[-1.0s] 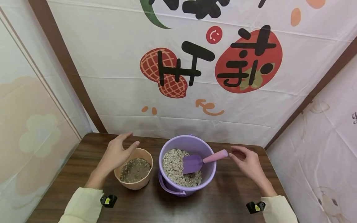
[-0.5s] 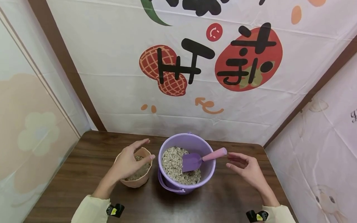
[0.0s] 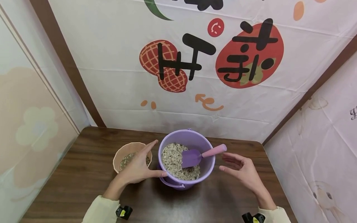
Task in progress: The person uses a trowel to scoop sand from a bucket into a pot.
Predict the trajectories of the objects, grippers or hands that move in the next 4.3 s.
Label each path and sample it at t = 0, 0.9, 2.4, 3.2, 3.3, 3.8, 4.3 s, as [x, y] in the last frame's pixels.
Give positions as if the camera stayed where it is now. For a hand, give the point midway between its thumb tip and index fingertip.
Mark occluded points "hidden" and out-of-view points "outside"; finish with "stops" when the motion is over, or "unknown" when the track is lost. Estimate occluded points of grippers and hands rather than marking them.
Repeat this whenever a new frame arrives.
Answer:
left hand: [155, 155] [159, 156] [163, 155] stops
right hand: [215, 161] [210, 156] [202, 148] [201, 151] [201, 152] [201, 153] [204, 153]

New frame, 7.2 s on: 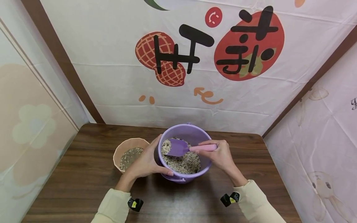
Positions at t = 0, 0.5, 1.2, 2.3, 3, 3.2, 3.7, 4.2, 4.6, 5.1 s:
purple trowel with pink handle: [189, 149] [192, 147] [203, 148] [203, 149] [203, 149] [202, 148] [191, 148] [172, 147] [158, 146] [146, 144]
left hand: [164, 152] [163, 152] [161, 152] [123, 154] stops
right hand: [190, 149] [193, 148] [206, 150] [206, 151] [206, 151] [205, 151] [195, 150] [174, 148] [159, 145] [146, 142]

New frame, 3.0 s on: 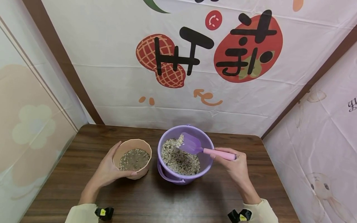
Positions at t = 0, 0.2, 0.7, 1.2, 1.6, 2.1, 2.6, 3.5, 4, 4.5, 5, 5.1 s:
purple trowel with pink handle: [202, 150] [202, 149] [191, 149] [172, 148] [158, 147] [147, 145] [143, 145] [142, 148] [143, 148] [146, 147] [159, 144] [162, 143]
right hand: [206, 152] [205, 152] [195, 151] [174, 149] [159, 146] [146, 143] [139, 142] [137, 146] [138, 147] [144, 146] [160, 144] [164, 144]

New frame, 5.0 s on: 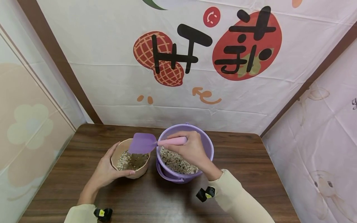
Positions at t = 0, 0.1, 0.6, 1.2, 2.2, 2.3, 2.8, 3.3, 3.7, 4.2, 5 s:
purple trowel with pink handle: [157, 143] [161, 142] [177, 143] [194, 144] [206, 151] [206, 152] [206, 152] [204, 153] [204, 153] [204, 153] [201, 156]
left hand: [119, 155] [119, 155] [119, 155] [120, 155] [120, 155] [120, 155] [119, 154] [137, 152] [154, 152] [160, 152] [162, 152]
right hand: [158, 143] [162, 143] [180, 144] [197, 145] [209, 153] [209, 153] [208, 154] [207, 154] [206, 154] [206, 154] [201, 156]

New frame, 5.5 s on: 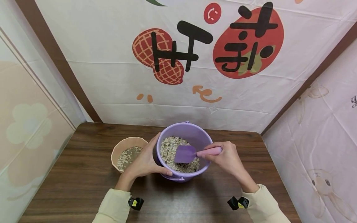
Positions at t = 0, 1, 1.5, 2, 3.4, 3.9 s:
purple trowel with pink handle: [196, 154] [191, 148] [191, 147] [189, 148] [188, 146] [192, 145]
right hand: [196, 153] [191, 147] [191, 147] [190, 147] [191, 146] [196, 146]

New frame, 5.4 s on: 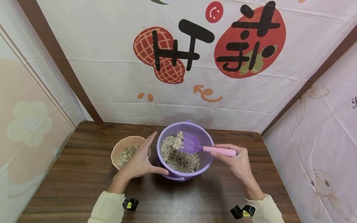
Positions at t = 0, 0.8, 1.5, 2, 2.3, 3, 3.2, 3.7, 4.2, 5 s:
purple trowel with pink handle: [202, 148] [201, 149] [202, 150] [201, 150] [199, 150] [183, 150] [178, 150] [168, 148] [158, 146] [149, 147]
left hand: [155, 150] [127, 146] [118, 152] stops
right hand: [206, 149] [206, 150] [205, 151] [205, 151] [203, 152] [187, 151] [182, 150] [171, 148] [160, 146] [149, 146]

